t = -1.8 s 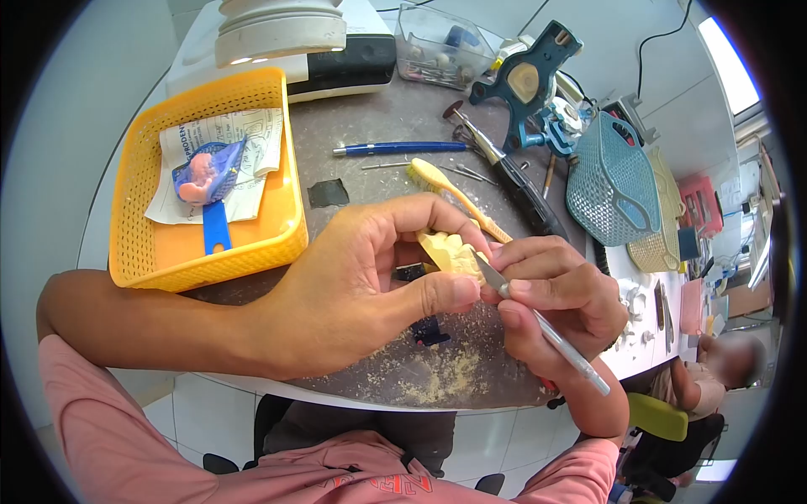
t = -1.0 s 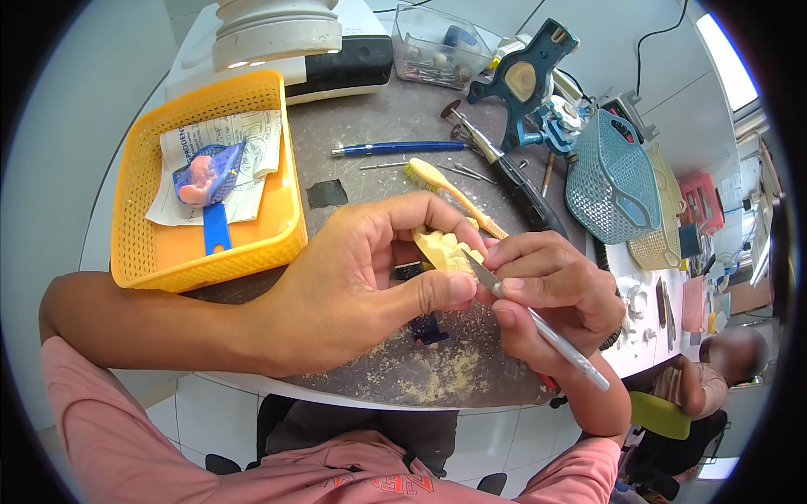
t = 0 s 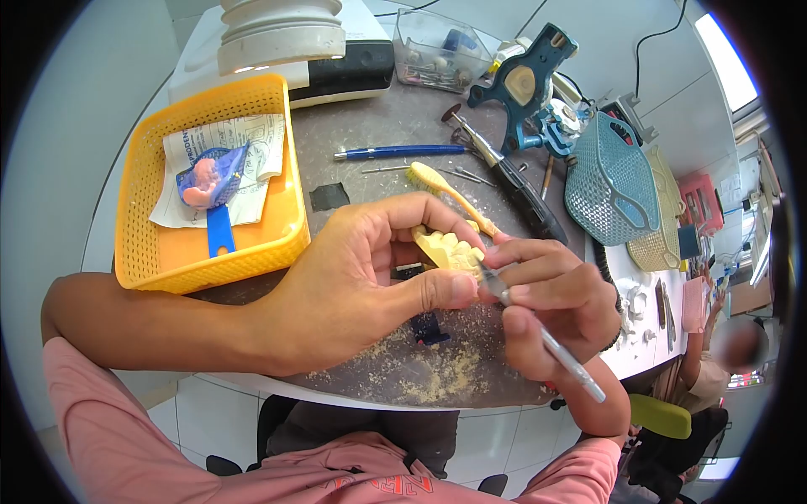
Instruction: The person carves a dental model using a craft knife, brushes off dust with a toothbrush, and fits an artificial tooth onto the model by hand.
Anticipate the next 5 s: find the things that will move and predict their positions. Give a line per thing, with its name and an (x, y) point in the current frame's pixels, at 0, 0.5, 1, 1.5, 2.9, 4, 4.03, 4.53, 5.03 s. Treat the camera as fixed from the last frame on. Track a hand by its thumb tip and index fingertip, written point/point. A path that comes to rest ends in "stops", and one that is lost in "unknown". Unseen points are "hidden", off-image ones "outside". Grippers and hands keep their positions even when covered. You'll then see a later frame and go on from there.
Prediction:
left hand: (476, 287)/(474, 242) (474, 285)/(474, 241) (473, 289)/(476, 240) (470, 288)/(471, 241) (472, 282)/(473, 237) (467, 277)/(471, 237) (467, 278)/(471, 238) (475, 282)/(465, 224) (471, 289)/(461, 234)

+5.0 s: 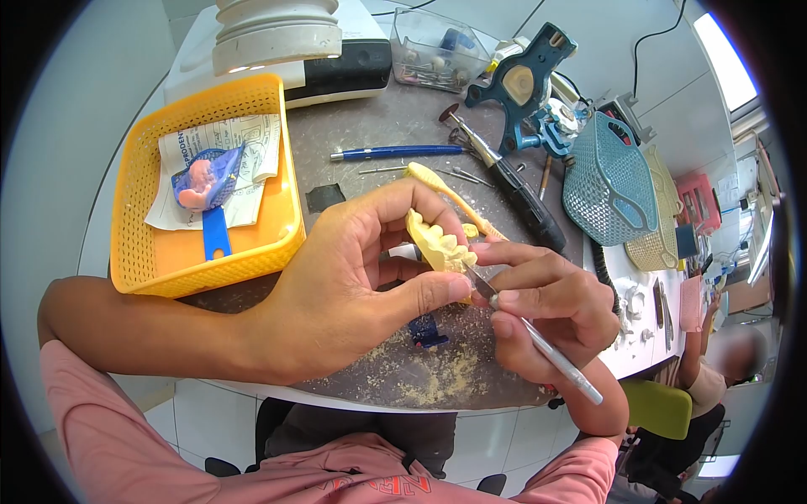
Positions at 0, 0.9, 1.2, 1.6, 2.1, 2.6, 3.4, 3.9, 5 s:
silver craft knife: (532, 334) (532, 336) (531, 336) (534, 335) (532, 336) (520, 274) (623, 270) (565, 303) (561, 289)
yellow toothbrush: (456, 199) (456, 199) (456, 199) (456, 199) (456, 199) (475, 214) (552, 197) (500, 261) (499, 233)
right hand: (483, 308)/(503, 298) (483, 309)/(502, 301) (485, 305)/(505, 297) (484, 308)/(502, 300) (489, 301)/(509, 291) (493, 244)/(493, 215) (561, 235)/(563, 208) (547, 268)/(544, 252) (519, 260)/(541, 247)

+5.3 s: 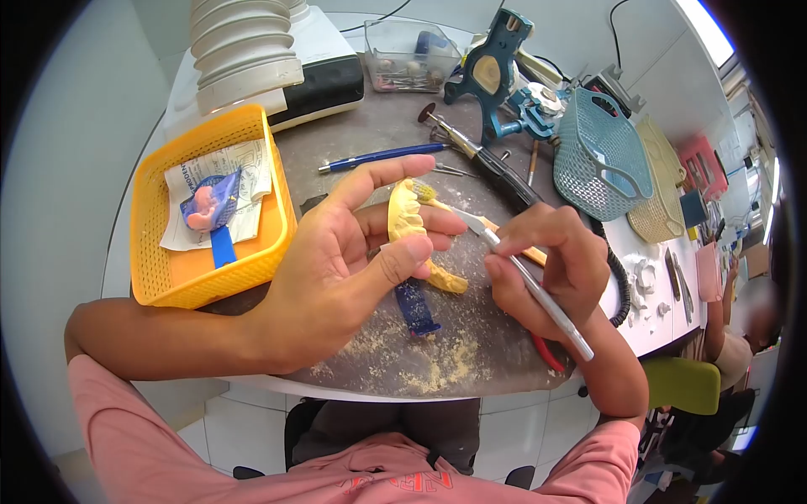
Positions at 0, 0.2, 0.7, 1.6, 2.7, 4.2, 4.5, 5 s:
yellow plaster dental model: (405, 218) (408, 219) (428, 226) (441, 241) (440, 239) (436, 236) stops
silver craft knife: (522, 276) (510, 282) (547, 270) (529, 317) (523, 312) (524, 314) (520, 315) (515, 315)
left hand: (435, 240)/(424, 161) (435, 239)/(427, 164) (442, 262)/(437, 175) (449, 272)/(459, 195) (443, 267)/(459, 200) (444, 261)/(454, 193) stops
right hand: (483, 262)/(503, 245) (479, 268)/(495, 253) (493, 269)/(518, 229) (473, 297)/(495, 279) (477, 290)/(492, 275) (476, 293)/(492, 277) (472, 291)/(487, 278) (471, 293)/(484, 278)

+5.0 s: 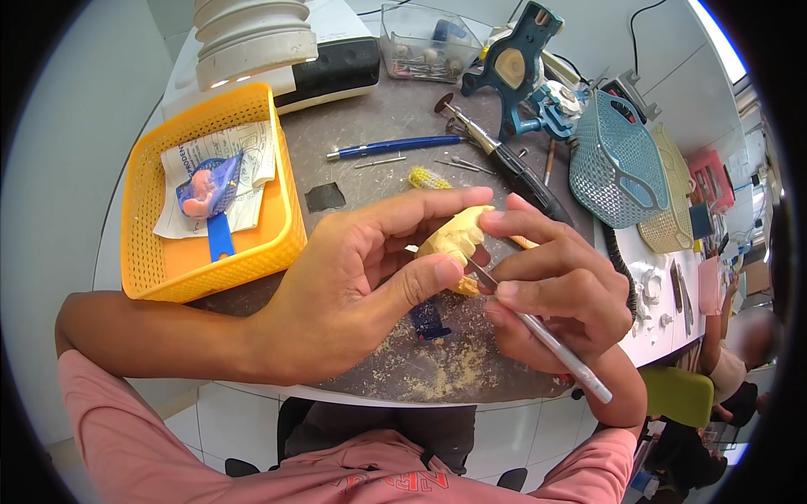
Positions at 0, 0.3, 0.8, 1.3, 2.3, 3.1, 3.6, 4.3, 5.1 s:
yellow plaster dental model: (455, 237) (455, 236) (456, 236) (456, 237) (454, 236) (460, 229) (444, 231) (429, 223) (446, 237)
silver craft knife: (536, 328) (538, 326) (540, 324) (543, 326) (539, 325) (575, 315) (536, 251) (600, 294) (574, 303)
yellow toothbrush: (438, 184) (438, 184) (438, 184) (438, 184) (438, 184) (438, 184) (484, 206) (506, 253) (484, 212)
left hand: (467, 272)/(477, 193) (466, 269)/(476, 193) (466, 270)/(476, 196) (466, 270)/(476, 193) (468, 265)/(476, 193) (470, 272)/(464, 169) (457, 284)/(448, 182) (452, 266)/(434, 184) (451, 278)/(464, 178)
right hand: (489, 300)/(507, 287) (485, 294)/(506, 284) (491, 292)/(507, 281) (492, 296)/(508, 284) (490, 296)/(507, 285) (519, 294)/(540, 275) (511, 228)/(514, 209) (545, 249)/(552, 233) (518, 271)/(534, 232)

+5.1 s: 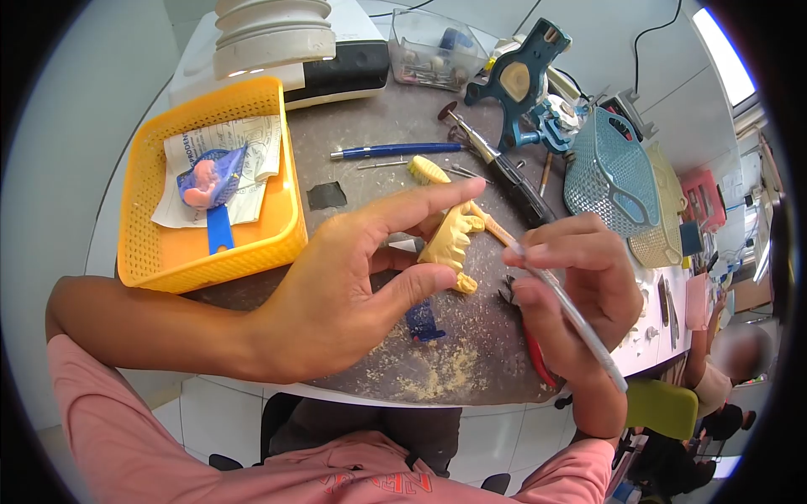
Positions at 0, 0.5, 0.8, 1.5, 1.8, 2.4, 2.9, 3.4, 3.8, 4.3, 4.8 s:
silver craft knife: (567, 309) (555, 317) (550, 328) (548, 329) (554, 335) (554, 330) (570, 309) (548, 323) (544, 322) (552, 331) (559, 331)
left hand: (450, 281)/(467, 185) (452, 284)/(468, 191) (451, 287)/(471, 195) (450, 284)/(470, 202) (456, 286)/(474, 206) (454, 285)/(476, 202) (456, 290)/(467, 199) (458, 294)/(464, 201) (457, 291)/(463, 200) (454, 291)/(464, 205) (454, 285)/(469, 201)
right hand: (514, 277)/(532, 240) (484, 297)/(502, 277) (483, 298)/(507, 290) (479, 300)/(503, 289) (485, 299)/(507, 293) (481, 296)/(502, 290) (504, 286)/(529, 272) (479, 294)/(501, 279) (477, 294)/(498, 279) (480, 304)/(506, 291) (489, 298)/(511, 291)

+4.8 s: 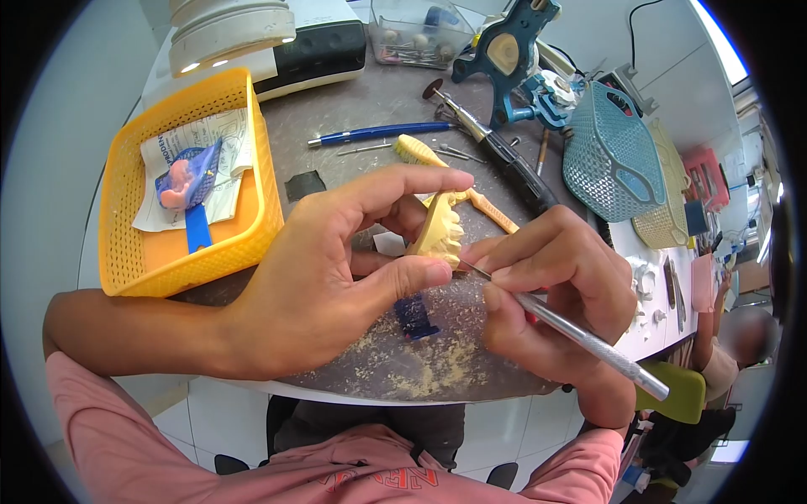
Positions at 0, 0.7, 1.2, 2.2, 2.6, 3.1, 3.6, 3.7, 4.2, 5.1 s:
yellow plaster dental model: (439, 229) (438, 233) (441, 235) (419, 210) (414, 206) (408, 201) (423, 209) (425, 212) (434, 221) (436, 227)
silver craft knife: (561, 325) (556, 321) (560, 321) (599, 227) (645, 220) (587, 222) (565, 271) (549, 277) (558, 292) (558, 314)
yellow toothbrush: (473, 197) (473, 197) (473, 197) (515, 139) (563, 174) (495, 188) (462, 184) stops
left hand: (442, 276)/(456, 182) (441, 275)/(454, 181) (447, 277)/(460, 186) (434, 260)/(428, 160) (432, 253)/(423, 167) (433, 251)/(426, 167) (428, 261)/(442, 152) (430, 259)/(442, 149) (428, 269)/(439, 163) (429, 272)/(444, 170)
right hand: (481, 290)/(505, 281) (475, 290)/(499, 275) (481, 290)/(507, 284) (545, 198)/(537, 153) (579, 203)/(573, 176) (530, 225)/(522, 194) (510, 250)/(524, 209) (492, 266)/(513, 222) (482, 277)/(504, 246) (477, 277)/(493, 263)

